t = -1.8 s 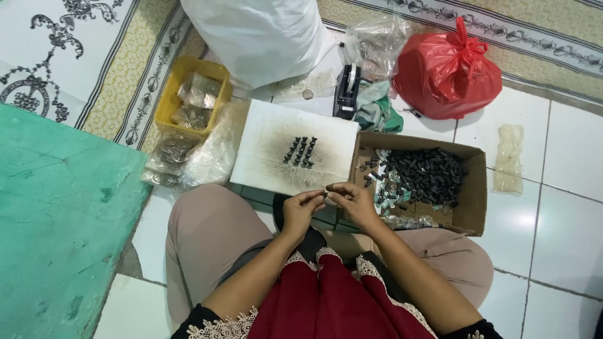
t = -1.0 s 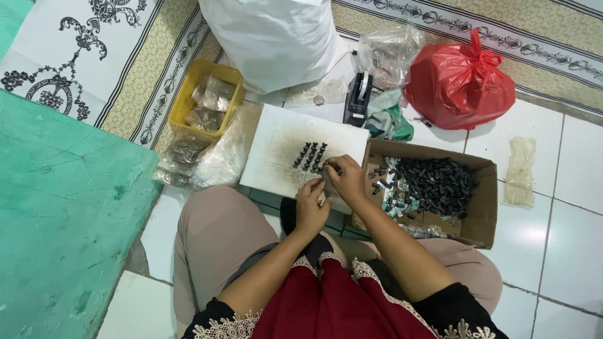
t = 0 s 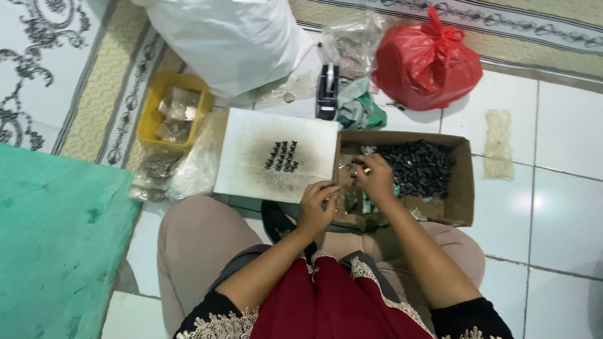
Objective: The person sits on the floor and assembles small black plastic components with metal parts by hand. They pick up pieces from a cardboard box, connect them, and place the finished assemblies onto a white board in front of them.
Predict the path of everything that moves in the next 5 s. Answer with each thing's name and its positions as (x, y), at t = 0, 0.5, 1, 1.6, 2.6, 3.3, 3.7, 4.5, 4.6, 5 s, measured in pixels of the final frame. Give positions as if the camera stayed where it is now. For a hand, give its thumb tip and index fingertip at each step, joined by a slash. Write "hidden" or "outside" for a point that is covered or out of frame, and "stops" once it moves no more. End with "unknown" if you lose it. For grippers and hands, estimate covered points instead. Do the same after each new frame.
small black plastic component: hidden hidden hidden (355, 198) (322, 196) (318, 191) (315, 197) (312, 177) (317, 164) (304, 157)
left hand: (333, 195)/(340, 187) (369, 194)/(380, 182) (365, 194)/(367, 189) (346, 201)/(347, 197) (320, 198)/(320, 193) (315, 196)/(314, 190) (313, 199)/(313, 193) (309, 187)/(307, 179) (315, 194)/(312, 184) (326, 201)/(323, 189)
right hand: (359, 166)/(358, 157) (380, 190)/(379, 187) (374, 190)/(376, 186) (357, 203)/(358, 195) (326, 196)/(327, 192) (321, 190)/(324, 188) (316, 196)/(320, 192) (318, 180)/(321, 173) (322, 167)/(323, 163) (311, 158)/(311, 153)

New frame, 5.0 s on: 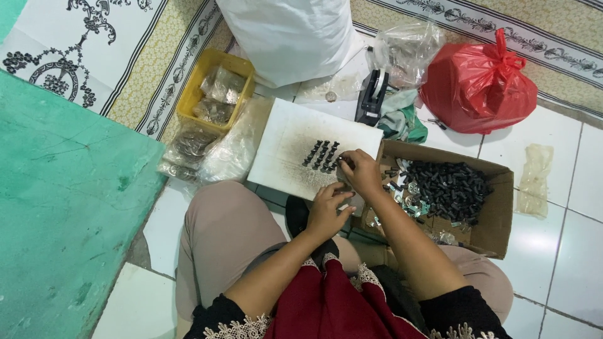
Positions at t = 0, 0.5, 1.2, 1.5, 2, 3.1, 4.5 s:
small black plastic component: (338, 159) (343, 160) (356, 157) stops
left hand: (353, 207)/(352, 194) (351, 207)/(351, 198) (390, 213)/(395, 212) (391, 218)/(392, 212) (384, 209)/(384, 201) (390, 221)/(391, 215) (389, 209)/(391, 203)
right hand: (343, 161)/(344, 156) (343, 164)/(343, 156) (422, 204)/(424, 197) (402, 212)/(400, 207) (393, 207)/(396, 202) (405, 186)/(405, 178) (396, 210)/(396, 203)

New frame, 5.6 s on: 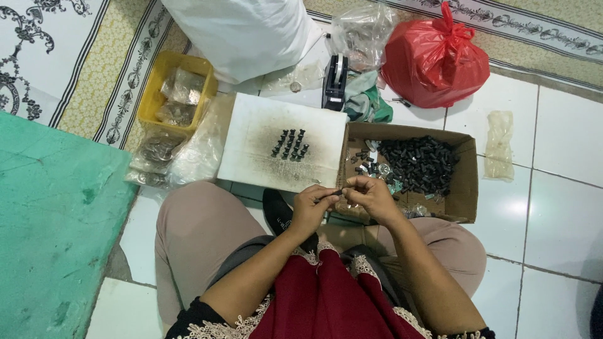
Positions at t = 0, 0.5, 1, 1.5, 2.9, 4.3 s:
small black plastic component: (339, 192) (333, 195) (322, 178) (315, 159) (318, 145) (318, 145)
left hand: (338, 196)/(337, 189) (335, 200)/(333, 194) (322, 185)/(322, 179) (313, 183)/(308, 168) (345, 195)/(352, 191) (404, 185)/(407, 179)
right hand: (342, 192)/(343, 188) (339, 197)/(336, 193) (324, 182)/(326, 171) (322, 163)/(324, 157) (416, 181)/(416, 172) (412, 184)/(411, 184)

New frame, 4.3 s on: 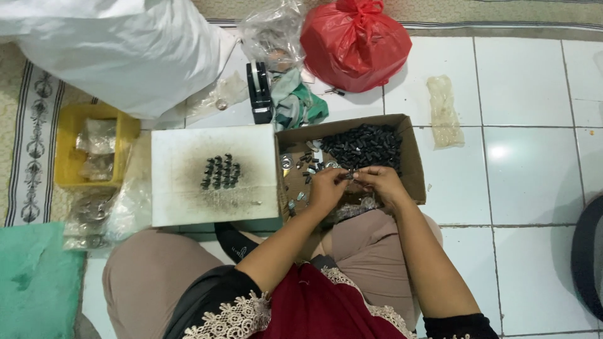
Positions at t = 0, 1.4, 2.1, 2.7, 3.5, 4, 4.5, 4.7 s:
small black plastic component: (350, 175) (232, 224) (223, 211) (216, 170) (231, 170) stops
left hand: (344, 179)/(346, 172) (277, 208)/(273, 200) (258, 199)/(255, 190) (271, 208)/(272, 200) (283, 204)/(286, 200) (339, 203)/(343, 200) (341, 203)/(344, 198) (344, 203)/(343, 200)
right hand: (353, 176)/(355, 174) (272, 204)/(271, 199) (262, 196)/(263, 188) (255, 160)/(254, 157) (296, 158)/(293, 149) (381, 190)/(377, 184) (371, 200)/(371, 203) (369, 197)/(369, 194)

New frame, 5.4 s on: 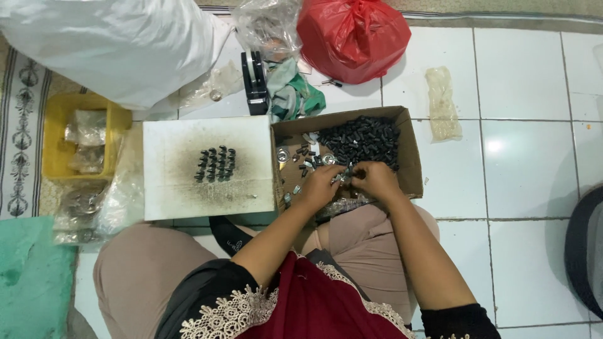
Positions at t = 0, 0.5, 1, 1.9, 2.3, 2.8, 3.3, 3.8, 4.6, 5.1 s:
small black plastic component: (351, 172) (318, 178) (269, 188) (252, 196) (243, 181) (242, 170) (239, 166) (238, 159) stops
left hand: (337, 181)/(345, 168) (315, 178)/(315, 174) (278, 183)/(277, 178) (273, 189)/(274, 185) (262, 179)/(263, 171) (254, 181)/(252, 172) (255, 181)/(255, 175) (284, 179)/(287, 175) (349, 172)/(349, 171) (356, 171)/(351, 168)
right hand: (353, 180)/(356, 171) (326, 178)/(329, 173) (292, 175)/(293, 172) (274, 186)/(271, 183) (265, 175)/(265, 167) (263, 164)/(264, 159) (258, 163)/(260, 157) (311, 159)/(311, 149) (376, 166)/(375, 169) (377, 162)/(375, 167)

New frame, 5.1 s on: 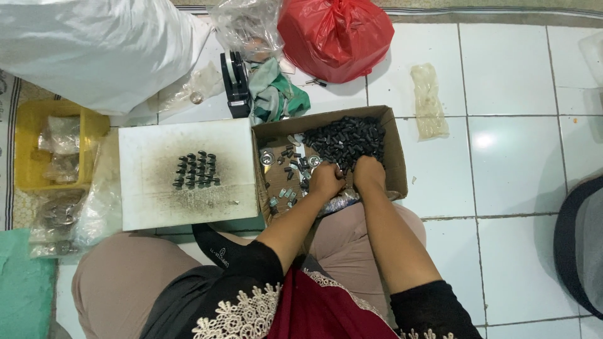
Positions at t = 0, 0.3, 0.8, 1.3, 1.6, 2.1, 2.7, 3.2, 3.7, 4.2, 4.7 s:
small black plastic component: hidden (350, 166) (312, 180) (278, 183) (265, 187) (254, 183) (232, 168) (224, 168) (226, 168) (221, 169) (221, 169)
left hand: (342, 180)/(338, 177) (337, 175)/(334, 163) (300, 177)/(301, 171) (282, 178)/(285, 176) (272, 180)/(274, 178) (260, 177)/(267, 173) (244, 188)/(243, 182) (241, 187)/(238, 177) (244, 189)/(240, 179) (294, 182)/(294, 174) (337, 169)/(338, 163)
right hand: (364, 169)/(362, 174) (353, 165)/(355, 163) (316, 180)/(320, 176) (285, 180)/(288, 178) (277, 182)/(276, 182) (265, 179)/(267, 172) (245, 165)/(248, 158) (239, 165)/(240, 160) (244, 166)/(242, 159) (333, 154)/(330, 145) (344, 163)/(343, 158)

